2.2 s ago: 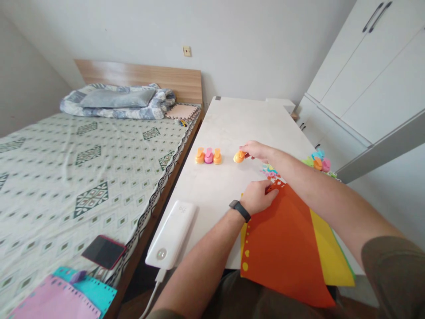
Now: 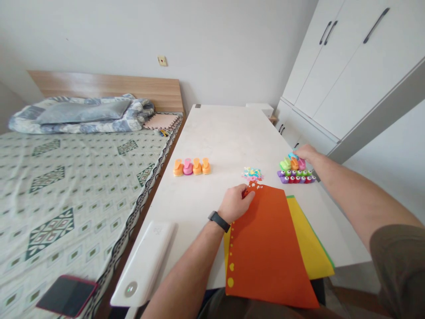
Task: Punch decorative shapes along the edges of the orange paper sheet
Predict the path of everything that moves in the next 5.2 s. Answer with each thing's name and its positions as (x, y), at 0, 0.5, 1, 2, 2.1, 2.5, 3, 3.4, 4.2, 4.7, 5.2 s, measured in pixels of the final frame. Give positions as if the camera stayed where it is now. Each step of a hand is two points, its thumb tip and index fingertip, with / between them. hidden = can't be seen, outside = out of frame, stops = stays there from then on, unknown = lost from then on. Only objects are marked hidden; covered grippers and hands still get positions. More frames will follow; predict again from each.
blue craft punch: (293, 156) (281, 142) (276, 173) (275, 183) (275, 184) (275, 184) (275, 184) (274, 185) (275, 185) (275, 185) (279, 174)
right hand: (293, 153)/(296, 153) (285, 141)/(290, 142) (274, 176)/(272, 166) (272, 184)/(266, 177) (272, 184)/(266, 178) (273, 181)/(266, 179) (272, 181)/(267, 179) (271, 181)/(267, 179) (270, 182)/(268, 180) (271, 182)/(267, 180) (278, 169)/(275, 169)

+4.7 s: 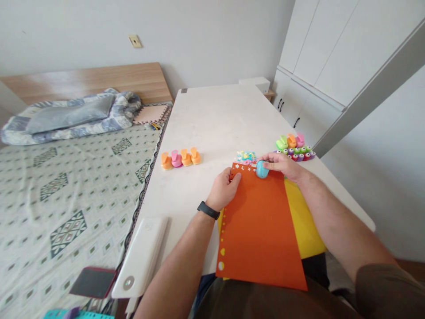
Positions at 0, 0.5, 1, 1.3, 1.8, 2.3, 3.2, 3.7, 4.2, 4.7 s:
blue craft punch: (262, 169) (267, 156) (267, 154) (269, 145) (265, 149) (261, 150) (261, 150) (266, 151) (265, 155) (248, 153)
right hand: (262, 165)/(259, 164) (270, 150)/(268, 150) (272, 149)/(268, 146) (271, 150)/(273, 139) (263, 155)/(268, 142) (259, 157)/(264, 145) (272, 143)/(262, 150) (273, 144)/(263, 152) (264, 139)/(258, 150) (244, 143)/(240, 149)

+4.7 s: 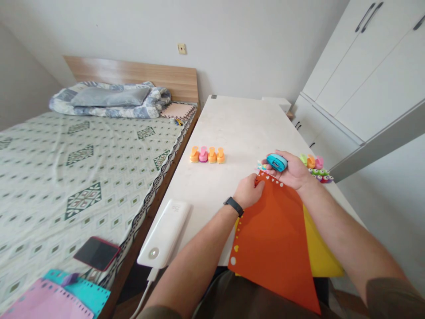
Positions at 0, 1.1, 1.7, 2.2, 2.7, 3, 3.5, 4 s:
blue craft punch: (277, 162) (234, 157) (229, 158) stops
right hand: (275, 152)/(270, 157) (232, 152)/(237, 158) (223, 152)/(232, 160) stops

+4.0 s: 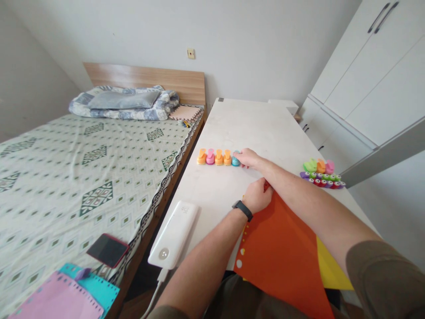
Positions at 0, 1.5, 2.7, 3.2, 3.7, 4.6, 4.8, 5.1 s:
orange paper sheet: (283, 244) (283, 243) (284, 229) stops
green craft punch: (310, 166) (311, 165) (307, 177) (307, 179) stops
left hand: (271, 187)/(272, 190) (274, 186)/(267, 191) (271, 179)/(266, 184) stops
right hand: (233, 154)/(238, 163) (308, 162)/(312, 162) (302, 176)/(298, 171) (300, 179)/(294, 173) stops

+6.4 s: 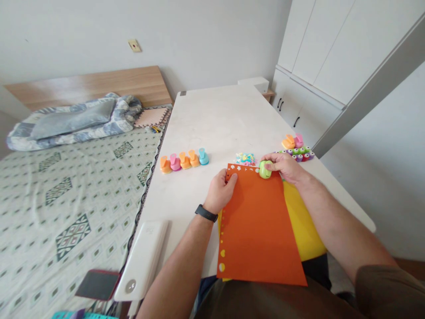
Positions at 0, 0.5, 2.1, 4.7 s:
orange paper sheet: (258, 222) (258, 222) (258, 226) (256, 236)
green craft punch: (265, 169) (264, 169) (254, 148) (163, 180)
right hand: (263, 166)/(262, 161) (263, 165)/(260, 162) (251, 146)/(257, 143) (164, 162)/(175, 159)

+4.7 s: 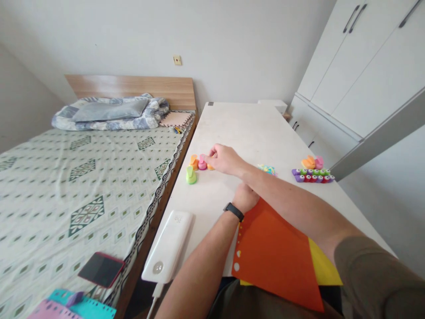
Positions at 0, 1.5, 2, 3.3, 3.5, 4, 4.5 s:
orange paper sheet: (278, 244) (276, 227) (275, 222) stops
orange craft punch: (308, 163) (292, 167) (292, 174) (292, 178) stops
left hand: (258, 185)/(259, 188) (257, 179)/(253, 185) stops
right hand: (204, 158)/(211, 158) (297, 165)/(300, 166) (294, 170)/(293, 168) (291, 175)/(287, 171) stops

